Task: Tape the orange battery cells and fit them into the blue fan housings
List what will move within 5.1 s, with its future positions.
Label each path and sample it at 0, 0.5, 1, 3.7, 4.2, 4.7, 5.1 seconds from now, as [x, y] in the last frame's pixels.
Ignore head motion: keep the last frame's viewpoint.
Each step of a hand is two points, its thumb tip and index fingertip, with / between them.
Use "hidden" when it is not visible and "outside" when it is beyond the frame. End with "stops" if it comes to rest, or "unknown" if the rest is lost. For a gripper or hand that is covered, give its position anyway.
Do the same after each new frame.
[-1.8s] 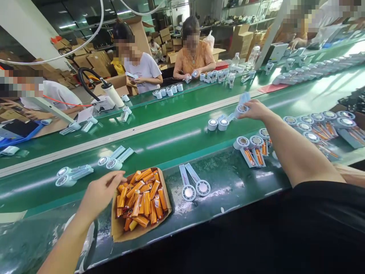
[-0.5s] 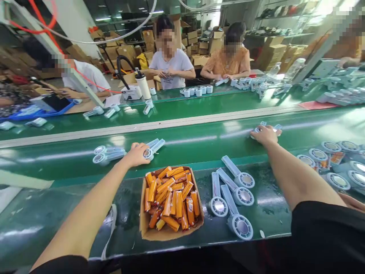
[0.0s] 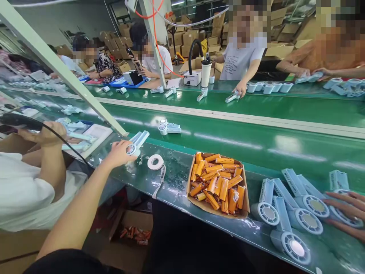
white tape roll: [155, 162] [155, 162] [155, 162] [155, 162] [152, 177] [134, 191] [153, 175]
pair of blue fan housings: [278, 225] [278, 225] [272, 200] [140, 164] [134, 163] stops
pair of blue fan housings: [302, 204] [302, 204] [302, 204] hidden [212, 147] [152, 157] [156, 154]
pair of blue fan housings: outside [342, 192] [358, 201] [308, 187] hidden hidden hidden
pair of blue fan housings: [135, 144] [126, 151] stops
left hand: [140, 157]/[136, 147] [203, 196]/[206, 181] [286, 238]/[296, 215] [140, 169]/[148, 160] [148, 188]/[153, 182] [129, 203]/[133, 197] [149, 185]/[156, 179]

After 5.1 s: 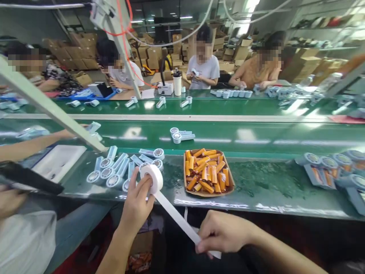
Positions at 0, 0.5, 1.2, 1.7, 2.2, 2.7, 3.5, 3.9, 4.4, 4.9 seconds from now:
white tape roll: [152, 178] [187, 171] [202, 183] [201, 180] [208, 174] [215, 168] [208, 168] stops
blue fan housing: [182, 138] [182, 138] [182, 138] [182, 138] [182, 138] [182, 138] [198, 137] [202, 143] [208, 142] [213, 141]
orange battery cell: hidden [219, 160] [238, 152] [248, 159] [258, 153] [262, 150] [278, 154] [254, 138] [223, 135] [218, 140]
left hand: [150, 189]/[158, 180] [187, 179]/[195, 174] [198, 185]/[207, 185] [199, 183]/[208, 182] unknown
right hand: [195, 252]/[202, 257] [209, 173]/[210, 164] [232, 173]/[230, 176] [227, 180]/[221, 164] [239, 157]/[238, 147] [242, 166]/[240, 150] [258, 168]/[248, 157] [243, 143]/[241, 137] [218, 141]/[214, 134] [212, 148]/[209, 144]

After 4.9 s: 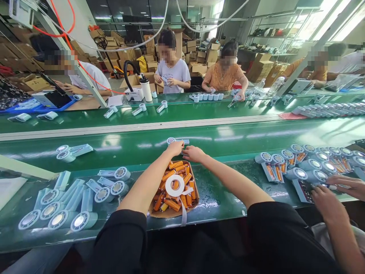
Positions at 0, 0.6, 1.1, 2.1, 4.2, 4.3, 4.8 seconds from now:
white tape roll: [175, 186] [161, 184] [140, 188] [159, 199] [168, 183] stops
blue fan housing: [182, 151] [229, 145] stops
blue fan housing: [177, 141] [177, 141] [177, 141] [177, 141] hidden [195, 147] [195, 145]
orange battery cell: [185, 151] [236, 146] stops
orange battery cell: hidden hidden [158, 193] [155, 178] [243, 170] [241, 170] [204, 143]
left hand: [186, 149]/[184, 146] [157, 197]/[163, 190] [142, 200]/[146, 193] [152, 206]/[163, 199] unknown
right hand: [183, 158]/[181, 154] [190, 174]/[187, 173] [171, 204]/[167, 199] [184, 173]/[184, 171] [221, 181]/[220, 171] [222, 176]/[220, 168] [201, 145]/[201, 141]

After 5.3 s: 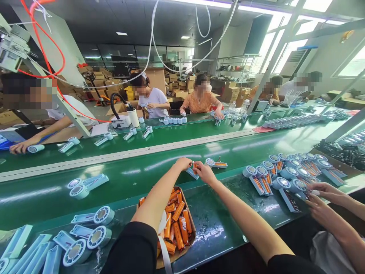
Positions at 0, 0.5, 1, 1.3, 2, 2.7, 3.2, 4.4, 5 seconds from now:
white tape roll: [162, 222] [161, 223] [161, 223] [147, 234] [141, 240] [158, 239] [166, 227] stops
blue fan housing: [187, 169] [190, 169] [212, 169] stops
blue fan housing: [88, 186] [88, 186] [88, 186] [88, 186] [88, 186] [88, 186] [88, 186] [169, 178] [169, 179]
orange battery cell: [193, 167] [204, 168] [218, 169] stops
orange battery cell: hidden hidden hidden hidden [153, 212] [165, 217] [190, 208] [175, 174] [175, 177]
right hand: [194, 169]/[192, 165] [191, 175]/[190, 171] [195, 179]/[194, 176] outside [157, 213]/[154, 205] [176, 201]/[178, 195] [200, 205]/[208, 200] [174, 177]/[172, 174] [175, 178]/[173, 178]

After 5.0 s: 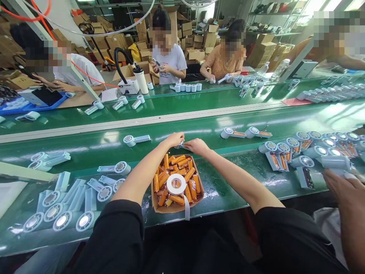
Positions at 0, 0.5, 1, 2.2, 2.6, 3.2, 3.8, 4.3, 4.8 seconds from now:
white tape roll: [176, 184] [176, 184] [176, 184] [158, 188] [168, 198] [185, 195] [174, 177] stops
blue fan housing: [181, 145] [185, 144] [189, 141] [210, 142] stops
blue fan housing: [136, 140] [136, 140] [136, 140] [136, 140] [136, 140] [136, 140] [161, 133] [179, 145] [182, 144]
orange battery cell: [186, 145] [190, 142] [194, 140] [214, 138] stops
orange battery cell: hidden hidden hidden [163, 165] [163, 202] [228, 145] [215, 157] [195, 136] [184, 142]
left hand: [186, 140]/[183, 140] [189, 139]/[186, 140] [186, 136]/[187, 135] [156, 197]/[161, 191] [158, 204]/[170, 203] [185, 206]/[188, 198] [162, 140]/[164, 136] [176, 147]/[177, 147] [180, 140]/[181, 142]
right hand: [185, 146]/[183, 146] [189, 144]/[186, 144] [193, 138]/[193, 138] [162, 164]/[161, 161] [180, 196]/[184, 192] [225, 145]/[226, 139] [215, 157]/[220, 146] [190, 135]/[191, 130] [184, 146]/[182, 142]

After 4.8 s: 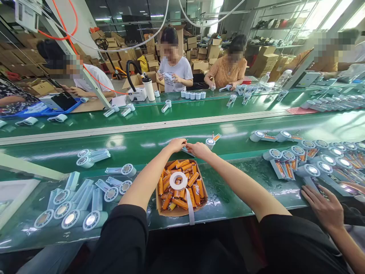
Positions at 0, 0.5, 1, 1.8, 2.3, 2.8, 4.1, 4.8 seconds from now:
white tape roll: [179, 181] [179, 181] [173, 180] [168, 195] [177, 200] [179, 199] [172, 187] [172, 187]
blue fan housing: [123, 170] [123, 170] [123, 170] [123, 170] [123, 170] [123, 170] [124, 172] [177, 148]
orange battery cell: hidden hidden hidden [187, 177] [194, 179] [194, 182] [246, 173] [213, 153]
left hand: [184, 145]/[185, 147] [185, 146]/[186, 144] [170, 191]/[175, 186] [164, 205]/[169, 201] [173, 207]/[180, 204] [173, 206]/[183, 202] [136, 165]/[126, 170] [168, 151]/[177, 150]
right hand: [188, 151]/[186, 147] [193, 150]/[189, 146] [183, 212]/[190, 220] [194, 178]/[196, 173] [196, 182]/[200, 176] [194, 187]/[189, 175] [242, 176]/[252, 168] [211, 155]/[214, 145]

